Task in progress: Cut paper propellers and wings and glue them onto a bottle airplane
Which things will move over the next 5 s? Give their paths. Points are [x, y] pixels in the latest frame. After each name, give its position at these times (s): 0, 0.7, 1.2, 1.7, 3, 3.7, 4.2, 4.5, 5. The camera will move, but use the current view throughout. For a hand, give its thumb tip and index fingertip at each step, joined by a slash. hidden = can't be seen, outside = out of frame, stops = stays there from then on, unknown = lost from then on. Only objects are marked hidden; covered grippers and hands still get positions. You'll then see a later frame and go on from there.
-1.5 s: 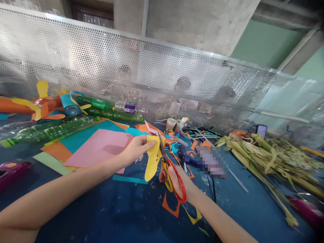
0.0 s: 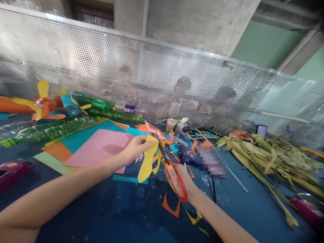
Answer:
red and yellow scissors: hidden [180, 151] [182, 149] [168, 158] [168, 161] stops
yellow paper propeller cutout: [148, 157] [154, 153] [158, 149] [151, 132] [151, 137] [151, 137] [150, 134] stops
left hand: [157, 143]/[157, 147] [152, 152]/[154, 150] [158, 152]/[157, 151] [153, 135]/[150, 135] [156, 139]/[153, 135] stops

